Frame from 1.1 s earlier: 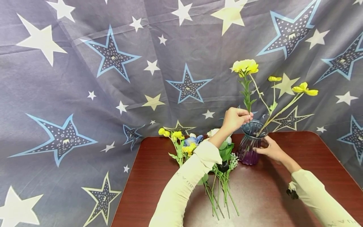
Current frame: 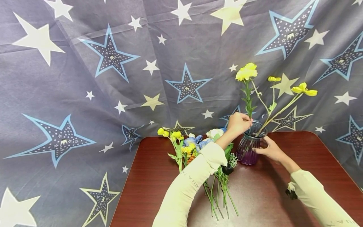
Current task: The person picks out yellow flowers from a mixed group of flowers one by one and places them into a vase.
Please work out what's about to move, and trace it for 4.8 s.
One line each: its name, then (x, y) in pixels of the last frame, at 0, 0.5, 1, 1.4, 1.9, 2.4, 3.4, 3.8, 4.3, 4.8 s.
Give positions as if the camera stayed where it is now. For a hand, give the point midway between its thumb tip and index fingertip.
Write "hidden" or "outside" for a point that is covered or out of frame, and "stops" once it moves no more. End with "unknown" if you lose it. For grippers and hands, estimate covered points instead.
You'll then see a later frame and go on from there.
pale yellow carnation: (244, 74) (249, 77) (250, 79) (252, 81) (251, 81) (247, 83) (245, 83) stops
left hand: (247, 122) (247, 123) (246, 124) (244, 126) (244, 126) (244, 124) (244, 124) (244, 124) (241, 122) (235, 121)

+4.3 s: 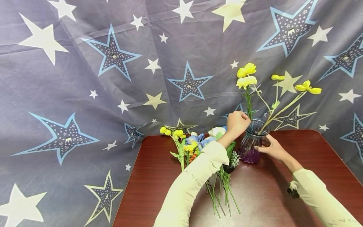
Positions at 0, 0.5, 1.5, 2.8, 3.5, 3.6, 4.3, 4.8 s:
left hand: (243, 120) (236, 119) (213, 123) (204, 152) (207, 161) (207, 161) (210, 164) (210, 164)

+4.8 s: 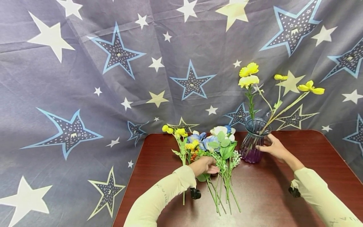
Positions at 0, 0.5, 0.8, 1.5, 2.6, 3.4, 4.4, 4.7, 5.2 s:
yellow sunflower with leafy stem: (195, 144) (195, 144) (195, 144) (195, 144) (195, 144) (196, 143) (199, 137) (202, 135) (207, 132)
left hand: (212, 163) (213, 160) (214, 159) (213, 159) (211, 158) (208, 156) (208, 156) stops

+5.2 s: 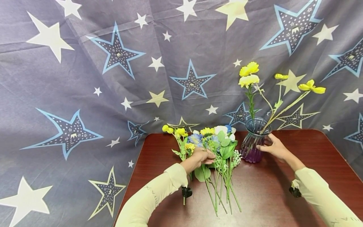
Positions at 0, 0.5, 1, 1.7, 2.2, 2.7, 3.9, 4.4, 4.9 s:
yellow sunflower with leafy stem: (208, 132) (211, 129) (216, 124) (216, 117) (217, 110) (224, 105) (231, 82) (232, 81) (239, 81)
left hand: (211, 154) (210, 152) (212, 147) (215, 140) (219, 134) (224, 131) (236, 109) (238, 106) (242, 106)

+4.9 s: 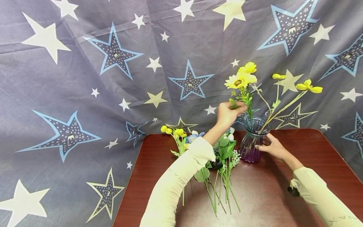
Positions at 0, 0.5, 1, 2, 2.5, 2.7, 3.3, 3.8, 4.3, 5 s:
yellow sunflower with leafy stem: (237, 81) (243, 87) (247, 93) (244, 104) (234, 102) (231, 103) (229, 102) (238, 103) (238, 106) (243, 112)
left hand: (240, 106) (243, 111) (243, 116) (241, 122) (238, 123) (240, 123) (238, 118) (242, 120) stops

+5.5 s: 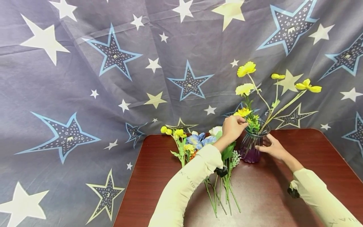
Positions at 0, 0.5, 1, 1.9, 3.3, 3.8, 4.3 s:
left hand: (242, 122) (239, 122) (227, 119) (203, 125) (184, 153) (185, 164) (185, 171)

